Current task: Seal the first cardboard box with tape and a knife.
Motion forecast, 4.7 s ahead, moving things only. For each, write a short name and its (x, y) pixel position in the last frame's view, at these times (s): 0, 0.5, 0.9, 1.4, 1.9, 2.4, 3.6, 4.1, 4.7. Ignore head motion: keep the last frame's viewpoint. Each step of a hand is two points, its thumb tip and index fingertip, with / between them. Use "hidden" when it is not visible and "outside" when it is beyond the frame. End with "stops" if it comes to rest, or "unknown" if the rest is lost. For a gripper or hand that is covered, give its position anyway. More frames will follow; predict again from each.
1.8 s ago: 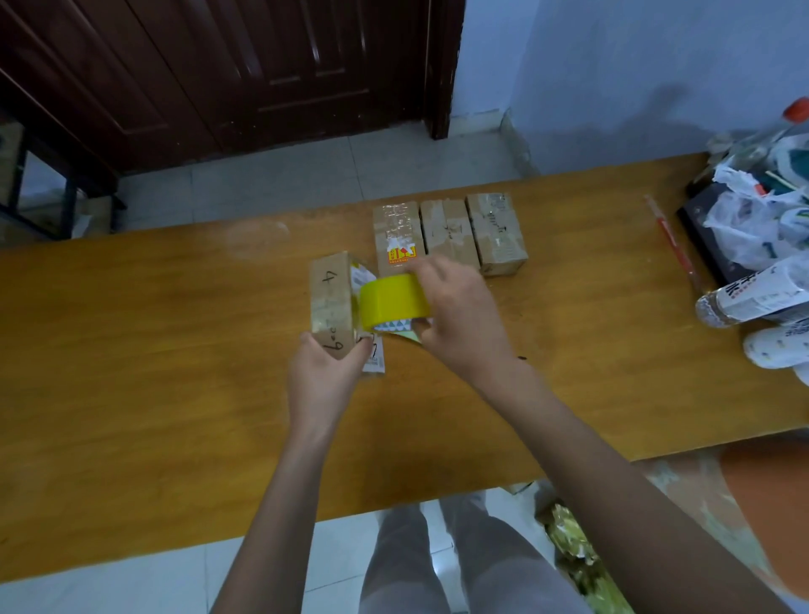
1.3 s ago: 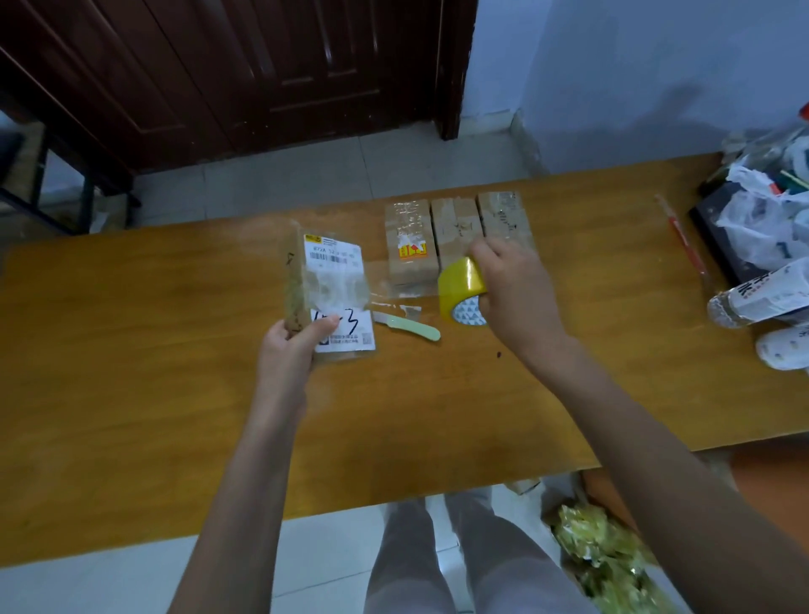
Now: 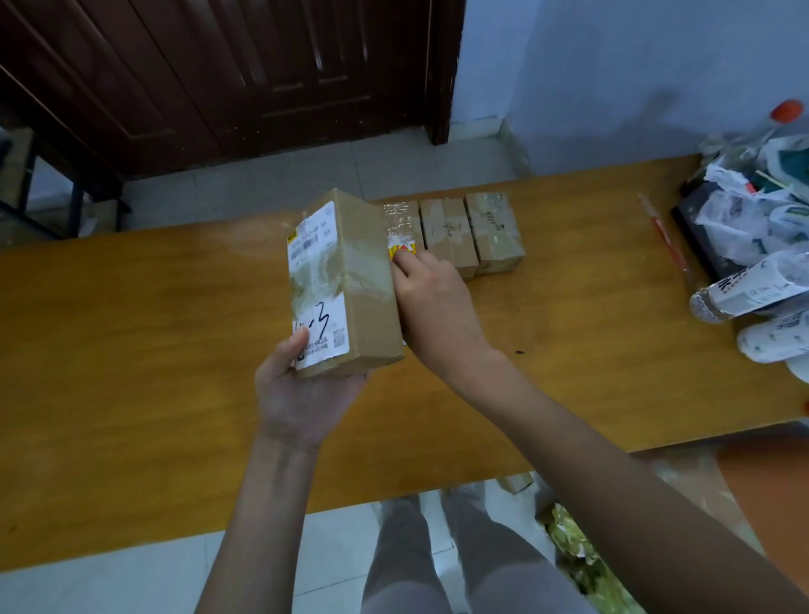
cardboard box with white shipping label: (344, 284) (365, 310) (355, 324) (321, 302) (321, 312) (322, 308) (355, 317) (311, 299) (312, 290)
yellow tape roll: hidden (461, 317) (414, 308) (471, 273) (453, 298) (428, 308) (396, 314) (472, 261) (448, 292)
left hand: (318, 317)/(350, 287) (368, 336)/(356, 327) (377, 348)/(350, 340) (337, 327)/(322, 318) (324, 338)/(320, 326) (308, 339)/(328, 317) (378, 341)/(347, 341) (330, 326)/(319, 317) (305, 320)/(316, 308)
right hand: (425, 300)/(395, 280) (427, 296)/(408, 273) (429, 322)/(427, 270) (500, 276)/(477, 247) (497, 291)/(462, 263) (467, 302)/(433, 274) (407, 323)/(397, 278) (504, 265)/(478, 237) (482, 285)/(450, 259)

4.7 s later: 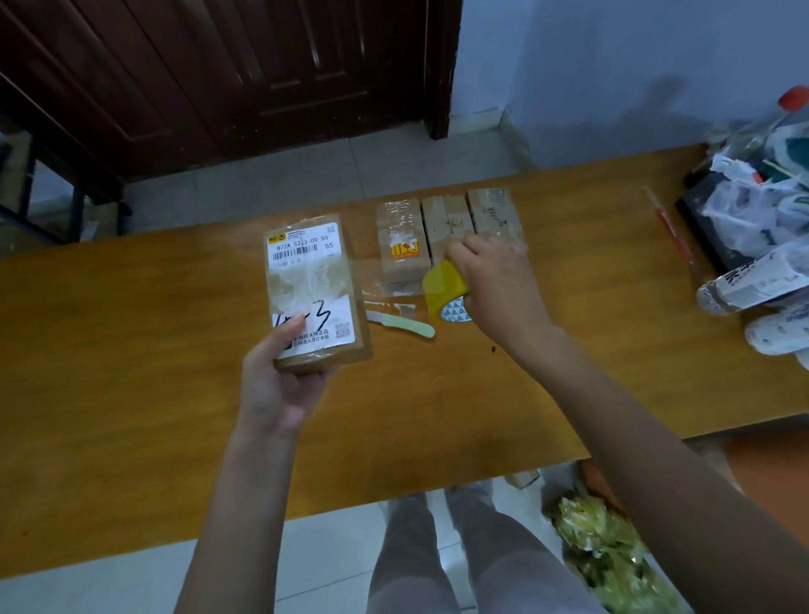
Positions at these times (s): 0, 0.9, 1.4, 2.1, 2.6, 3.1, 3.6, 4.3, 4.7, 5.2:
cardboard box with white shipping label: (315, 292) (328, 276) (362, 305) (355, 320) (331, 303) (318, 304) (334, 306) (352, 377) (358, 384) (355, 386)
yellow tape roll: (453, 291) (395, 298) (401, 295) (418, 302) (370, 270) (424, 284) (421, 301) (432, 362) (435, 376) (428, 377)
left hand: (309, 323)/(320, 310) (298, 304)/(336, 293) (349, 332)/(353, 331) (365, 344)/(343, 334) (354, 344)/(313, 328) (335, 332)/(311, 320) (327, 340)/(336, 324) (346, 409)/(352, 387) (355, 412)/(336, 403) (337, 335)/(330, 335)
right hand: (487, 284)/(454, 257) (432, 297)/(402, 264) (439, 299)/(411, 274) (444, 316)/(434, 283) (421, 258)/(395, 236) (464, 275)/(437, 255) (456, 292)/(427, 271) (470, 363)/(448, 341) (463, 386)/(446, 356) (454, 387)/(442, 353)

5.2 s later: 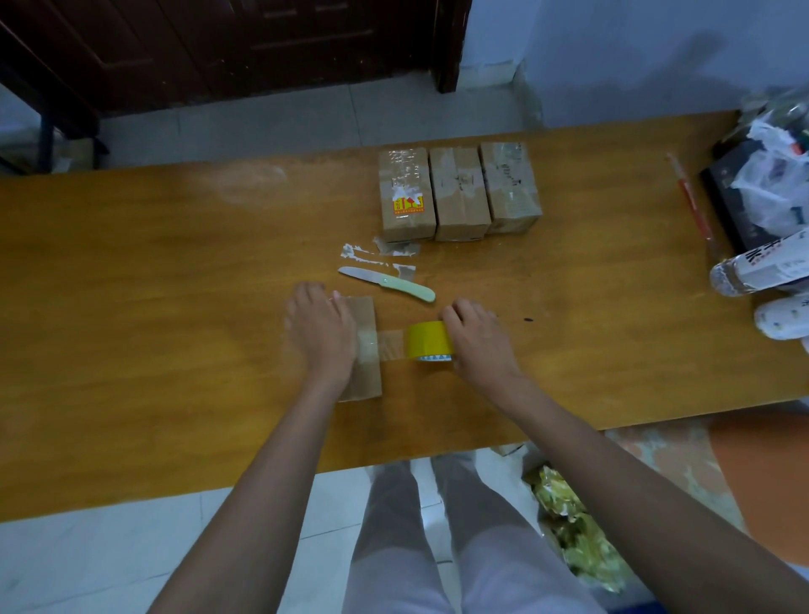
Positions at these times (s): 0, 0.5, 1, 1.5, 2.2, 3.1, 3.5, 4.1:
cardboard box with white shipping label: (349, 348) (343, 335) (319, 329) stops
yellow tape roll: (432, 342) (430, 320) (486, 301) (484, 296) (454, 293) stops
knife with pale green handle: (388, 282) (388, 282) (388, 282) (388, 282) (381, 261) (362, 341) stops
left hand: (332, 292)/(324, 292) (332, 285)/(327, 295) (306, 282)/(300, 295) (309, 283)/(301, 296) (310, 283)/(304, 296) (307, 282)/(300, 293) stops
right hand: (453, 355)/(443, 319) (462, 334)/(444, 294) (520, 302)/(500, 284) (482, 325)/(482, 262) (405, 262)/(396, 252) (358, 361)/(366, 357) stops

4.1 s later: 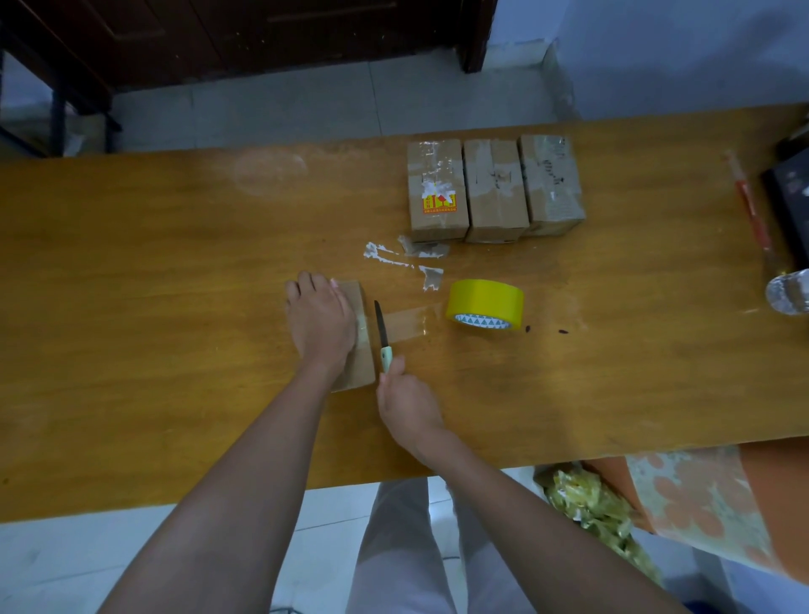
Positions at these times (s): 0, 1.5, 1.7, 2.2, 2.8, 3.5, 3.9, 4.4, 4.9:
cardboard box with white shipping label: (341, 335) (323, 336) (324, 336) (322, 336) (329, 335) (401, 251) (451, 213) (445, 216) (439, 220)
knife with pale green handle: (386, 349) (400, 317) stops
left hand: (328, 282)/(322, 292) (292, 283)/(302, 299) (293, 283)/(302, 299) (290, 284)/(302, 299) (295, 277)/(309, 293) (351, 169)/(369, 194) (449, 198)/(411, 192) (410, 187)/(417, 191) (408, 187)/(425, 203)
right hand: (382, 374)/(390, 371) (353, 314)/(370, 312) (346, 319)/(359, 311) (332, 317)/(349, 324) (339, 307)/(359, 336) (437, 218)/(430, 264) (470, 196)/(455, 220) (497, 181)/(476, 250) (482, 193)/(455, 231)

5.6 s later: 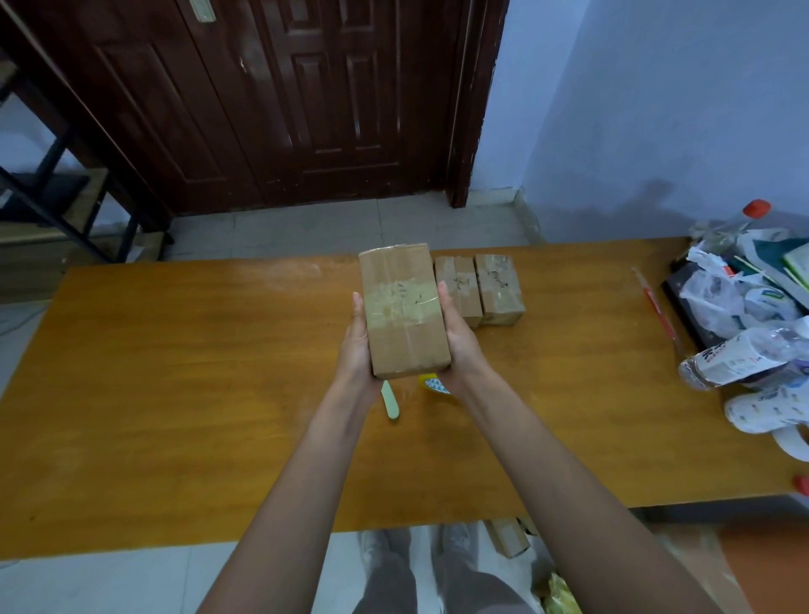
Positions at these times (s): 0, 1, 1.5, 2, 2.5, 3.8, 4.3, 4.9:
cardboard box with white shipping label: (404, 311) (413, 304) (417, 304) (418, 311) (438, 305) outside outside (4, 292)
left hand: (361, 293)/(400, 296) (408, 284)/(397, 292) (383, 279)/(409, 290) (386, 291)/(411, 326) (415, 295)/(429, 312) outside outside outside
right hand: (438, 284)/(402, 295) (408, 292)/(416, 303) (439, 281)/(408, 302) (442, 287)/(444, 333) (464, 300)/(450, 313) outside outside (3, 291)/(34, 290)

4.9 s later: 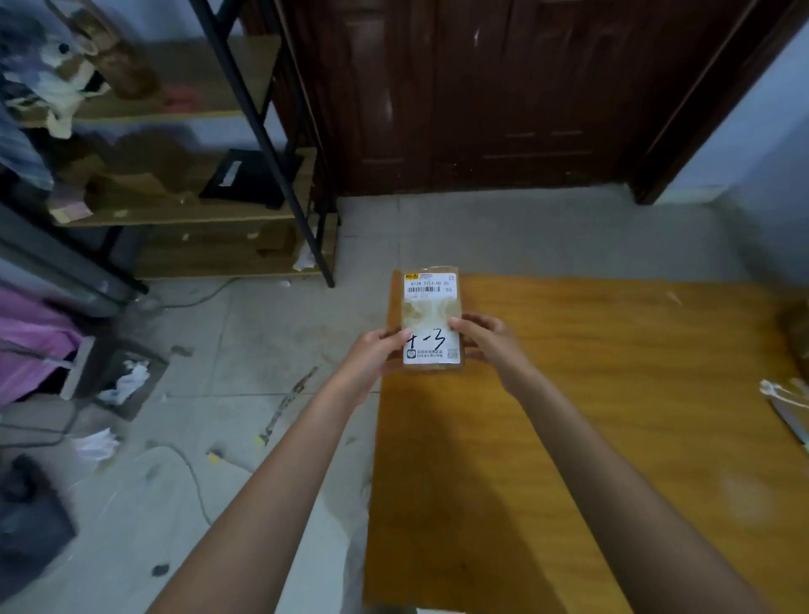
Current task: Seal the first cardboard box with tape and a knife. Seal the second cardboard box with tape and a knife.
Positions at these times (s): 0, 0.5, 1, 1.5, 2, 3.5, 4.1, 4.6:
cardboard box with white shipping label: (431, 318) (417, 307) (430, 310) stops
cardboard box with red and yellow sticker: (798, 329) (798, 329) (798, 329) (798, 329) (798, 329) (798, 329) outside (778, 362)
left hand: (411, 332)/(414, 336) (398, 310)/(402, 325) (411, 312)/(408, 329) (417, 300)/(417, 308) (555, 425)/(556, 443) outside outside outside
right hand: (449, 321)/(455, 318) (429, 300)/(432, 305) (449, 300)/(443, 310) (507, 313)/(499, 322) (672, 510)/(649, 496) outside outside outside

